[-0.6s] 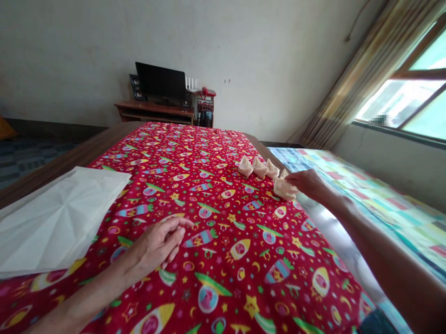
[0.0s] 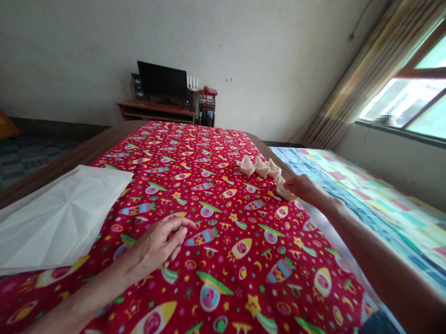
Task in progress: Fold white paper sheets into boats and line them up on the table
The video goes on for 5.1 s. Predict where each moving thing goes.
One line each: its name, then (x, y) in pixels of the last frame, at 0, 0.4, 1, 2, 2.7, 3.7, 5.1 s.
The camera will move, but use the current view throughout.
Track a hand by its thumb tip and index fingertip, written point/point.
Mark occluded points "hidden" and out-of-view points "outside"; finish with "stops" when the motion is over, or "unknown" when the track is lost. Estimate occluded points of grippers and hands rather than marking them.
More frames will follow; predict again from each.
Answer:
white paper sheet: (61, 213) (61, 213) (57, 210) hidden (190, 218) (205, 232) (200, 201)
left hand: (191, 229)/(193, 230) (192, 229)/(194, 231) (128, 201)/(131, 188) unknown
right hand: (288, 185)/(285, 190) (286, 181)/(288, 187) (230, 208)/(236, 215) (230, 209)/(232, 212) (221, 225)/(219, 225) (228, 214)/(220, 214) (222, 206)/(225, 213)

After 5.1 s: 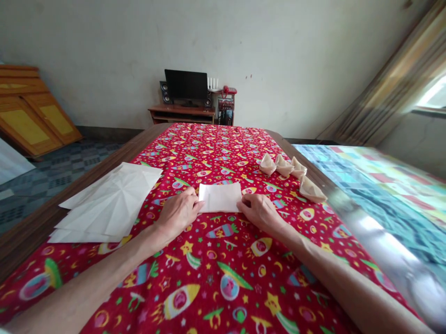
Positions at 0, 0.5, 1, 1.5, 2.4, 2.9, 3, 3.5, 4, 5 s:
left hand: (203, 201)/(197, 208) (201, 197)/(210, 191) (228, 224)/(234, 202) (227, 224)/(232, 209) (208, 206)/(211, 190) (210, 221)/(222, 207) (210, 227)/(223, 211) (200, 227)/(211, 218) (200, 216)/(212, 211) (199, 214)/(210, 213)
right hand: (241, 203)/(244, 210) (241, 203)/(243, 209) (240, 203)/(244, 208) (240, 202)/(243, 207) (233, 210)/(229, 193) (223, 236)/(217, 212) (224, 235)/(219, 214) (238, 218)/(242, 222) (238, 214)/(235, 215) (237, 213)/(231, 215)

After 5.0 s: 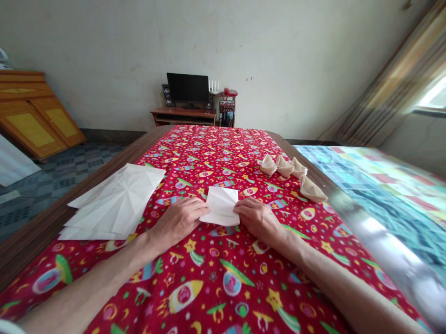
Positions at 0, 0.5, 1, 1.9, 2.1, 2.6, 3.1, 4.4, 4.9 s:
white paper sheet: (222, 206) (222, 199) (223, 199) (223, 196) (223, 199) (222, 198) (221, 197) (225, 204) (226, 204)
left hand: (202, 214)/(213, 212) (209, 204)/(208, 194) (211, 198)/(214, 193) (224, 220)/(231, 204) (212, 222)/(220, 207) (205, 214)/(211, 209) (203, 210)/(210, 202) (214, 214)/(208, 220) (216, 213)/(207, 219)
right hand: (239, 213)/(233, 215) (238, 205)/(239, 210) (237, 200)/(241, 208) (230, 221)/(225, 206) (233, 223)/(229, 208) (239, 208)/(240, 212) (237, 204)/(240, 209) (233, 236)/(237, 239) (234, 229)/(233, 228)

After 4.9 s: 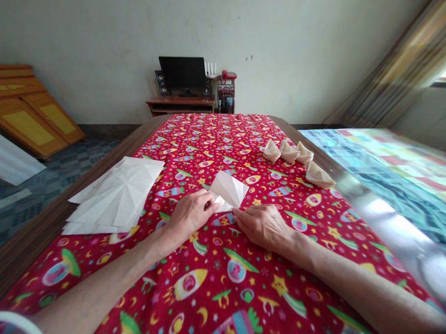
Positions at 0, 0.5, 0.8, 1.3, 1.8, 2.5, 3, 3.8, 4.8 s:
white paper sheet: (227, 193) (227, 193) (227, 193) (228, 193) (227, 192) (226, 194) (227, 193) (223, 204) (220, 200)
left hand: (217, 203)/(209, 209) (217, 202)/(211, 207) (216, 201)/(210, 208) (217, 202)/(218, 195) (219, 217)/(231, 211) (186, 224)/(210, 214) (215, 216)/(227, 209) (200, 216)/(220, 207) (203, 222)/(219, 212)
right hand: (236, 217)/(236, 216) (236, 218)/(236, 216) (236, 217)/(236, 216) (235, 216)/(236, 217) (235, 217)/(234, 215) (238, 216)/(243, 220) (249, 197)/(240, 190) (235, 230)/(227, 229) (229, 203)/(235, 210)

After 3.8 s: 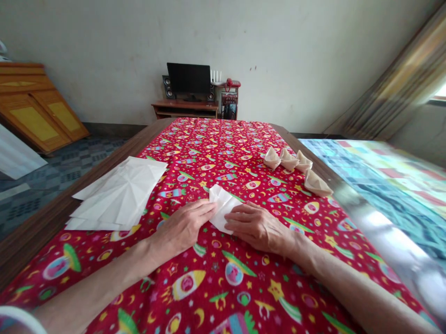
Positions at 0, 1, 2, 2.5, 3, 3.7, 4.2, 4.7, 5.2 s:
white paper sheet: (224, 207) (221, 203) (221, 201) (220, 198) (225, 204) (227, 206) (227, 205) (227, 201) (227, 200)
left hand: (201, 217)/(221, 210) (204, 223)/(220, 214) (204, 226)/(222, 216) (205, 226)/(222, 217) (196, 228)/(219, 221) (219, 205)/(227, 192) (219, 207)/(228, 188) (219, 203)/(223, 184) (221, 201)/(220, 186)
right hand: (234, 233)/(227, 231) (230, 207)/(235, 214) (230, 207)/(235, 213) (225, 220)/(217, 212) (242, 238)/(232, 223) (235, 214)/(242, 208) (239, 215)/(247, 209) (243, 194)/(242, 197) (238, 203)/(236, 187)

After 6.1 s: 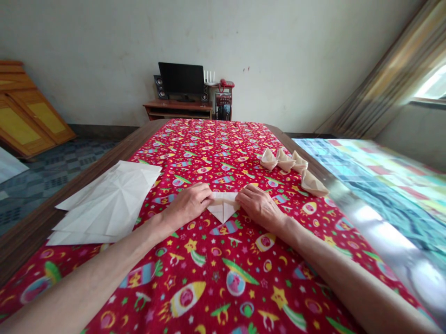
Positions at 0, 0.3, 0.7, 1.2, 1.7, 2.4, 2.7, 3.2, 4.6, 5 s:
left hand: (212, 198)/(211, 203) (213, 200)/(212, 203) (216, 200)/(216, 202) (208, 209)/(217, 208) (219, 223)/(223, 204) (210, 200)/(208, 201) (213, 203)/(211, 191) (212, 203)/(211, 199) (211, 208)/(208, 214) (210, 205)/(206, 212)
right hand: (238, 201)/(240, 207) (234, 201)/(236, 203) (230, 199)/(232, 204) (235, 212)/(234, 211) (238, 229)/(231, 204) (238, 204)/(241, 204) (238, 204)/(238, 190) (239, 203)/(238, 188) (241, 206)/(241, 211) (243, 206)/(249, 212)

